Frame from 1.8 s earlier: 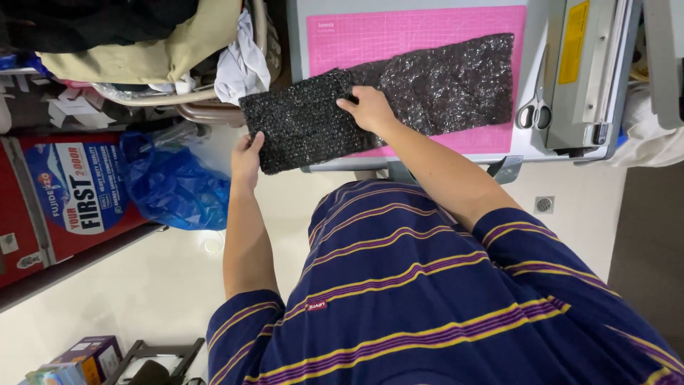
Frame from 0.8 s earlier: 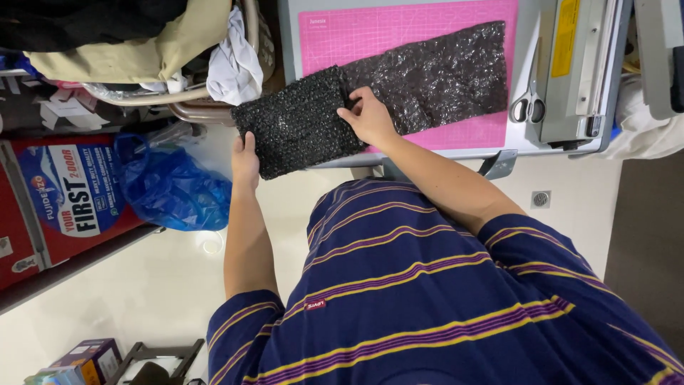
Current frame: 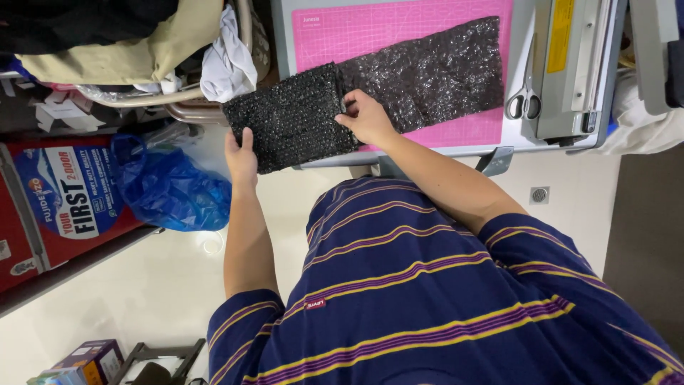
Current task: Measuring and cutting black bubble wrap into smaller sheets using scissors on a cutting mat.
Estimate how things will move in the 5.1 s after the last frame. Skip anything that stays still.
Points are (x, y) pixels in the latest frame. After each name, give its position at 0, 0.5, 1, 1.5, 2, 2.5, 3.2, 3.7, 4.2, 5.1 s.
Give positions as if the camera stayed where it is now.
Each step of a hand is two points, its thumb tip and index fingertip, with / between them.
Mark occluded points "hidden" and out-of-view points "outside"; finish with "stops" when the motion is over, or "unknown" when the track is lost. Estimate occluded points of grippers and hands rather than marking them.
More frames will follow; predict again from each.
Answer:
small black bubble wrap sheet: (290, 118) (289, 117) (291, 120) (292, 126) (350, 73) (598, 66) (434, 75) (447, 69) (457, 73) (456, 70)
long black bubble wrap strip: (371, 89) (370, 89) (370, 91) (369, 94) (370, 119) (378, 93) (363, 89) (386, 84) (362, 90) (362, 90)
left hand: (249, 121)/(230, 126) (243, 127)/(235, 126) (243, 128)/(244, 134) (243, 133)/(243, 135) (244, 133)/(246, 129) (370, 129)/(367, 103) (376, 134)/(365, 103) (401, 123)/(395, 96) (383, 98)/(353, 78) (377, 84)/(370, 83)
right hand: (336, 120)/(342, 104) (328, 119)/(344, 94) (331, 120)/(340, 89) (330, 120)/(341, 117) (398, 54)/(410, 44) (683, 62)/outside (478, 66)/(482, 69) (482, 62)/(485, 72) (495, 76)/(495, 73) (503, 84)/(496, 76)

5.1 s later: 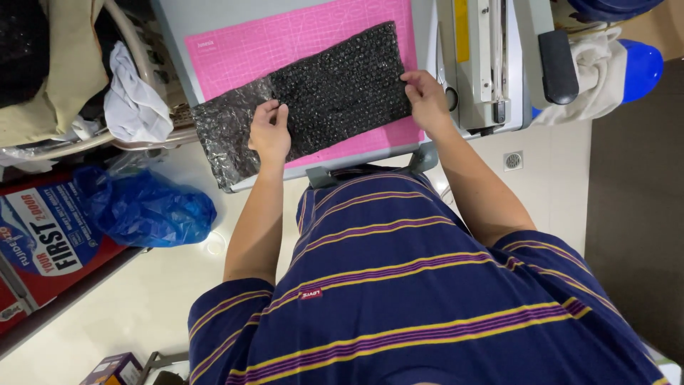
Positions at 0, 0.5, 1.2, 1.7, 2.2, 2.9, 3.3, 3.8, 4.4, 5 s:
small black bubble wrap sheet: (340, 91) (338, 91) (318, 100) (315, 100) (310, 102) (310, 102) (310, 102) (306, 100) (312, 104) (312, 103)
white-handled scissors: (442, 78) (442, 78) (442, 78) (442, 78) (442, 78) (442, 78) (437, 82) (417, 133) (390, 137) (386, 135)
left hand: (283, 105)/(278, 103) (276, 104)/(268, 107) (263, 104)/(257, 105) (262, 104)/(243, 92) (306, 104)/(283, 66) (358, 151)/(358, 137) (358, 129)/(354, 115) (364, 114)/(357, 103) (375, 121)/(361, 103) (379, 124)/(360, 102)
right hand: (410, 86)/(401, 78) (405, 91)/(406, 82) (388, 95)/(387, 88) (378, 112)/(379, 85) (366, 103)/(354, 80) (445, 113)/(446, 80) (436, 108)/(444, 91) (406, 154)/(410, 149) (384, 156)/(386, 152) (380, 150)/(380, 148)

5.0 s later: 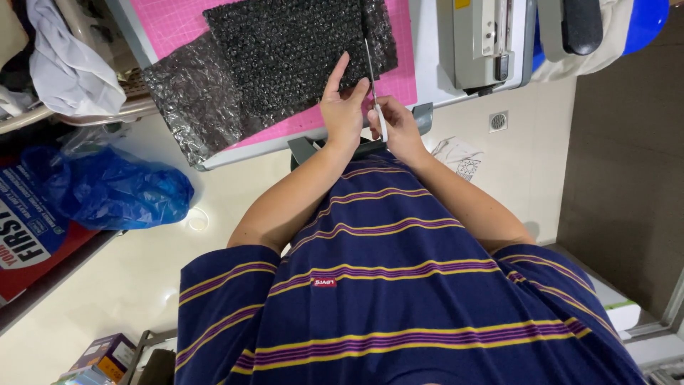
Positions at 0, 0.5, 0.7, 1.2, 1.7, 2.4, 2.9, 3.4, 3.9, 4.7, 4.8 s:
small black bubble wrap sheet: (289, 56) (285, 52) (288, 50) (294, 60) (292, 61) (296, 69) stops
left hand: (367, 81)/(345, 56) (356, 76)/(343, 56) (357, 84)/(340, 61) (360, 96)/(336, 70) (360, 98)/(335, 71) (359, 106)/(337, 81) (362, 113)/(337, 85) (358, 116)/(335, 88) (355, 135)/(334, 114) (346, 37)/(357, 3) (347, 36)/(359, 5)
right hand: (369, 112)/(369, 109) (365, 116)/(366, 111) (368, 117)/(366, 117) (367, 113)/(367, 112) (362, 118)/(363, 113) (362, 103)/(362, 106) (362, 98)/(362, 100) (360, 100)/(362, 101) stops

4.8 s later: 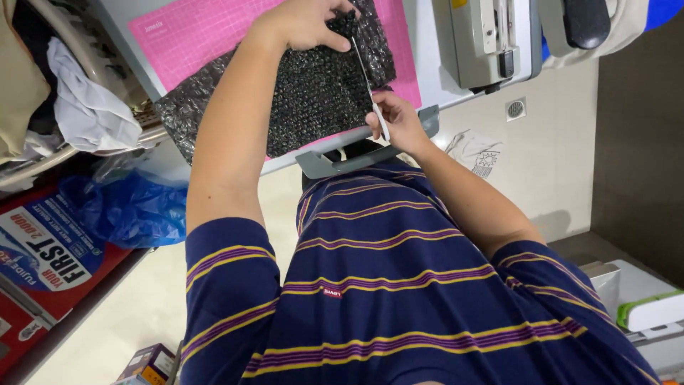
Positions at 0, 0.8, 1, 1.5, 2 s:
white-handled scissors: (371, 94) (366, 81) (365, 80) (362, 75) (357, 63)
left hand: (347, 50)/(357, 18) (346, 47)/(355, 5) (346, 46)/outside (344, 57)/outside (342, 58)/outside
right hand: (365, 116)/(368, 108) (362, 102)/(364, 98) (360, 102)/(363, 94) (357, 100)/(359, 91) (350, 88)/(352, 78)

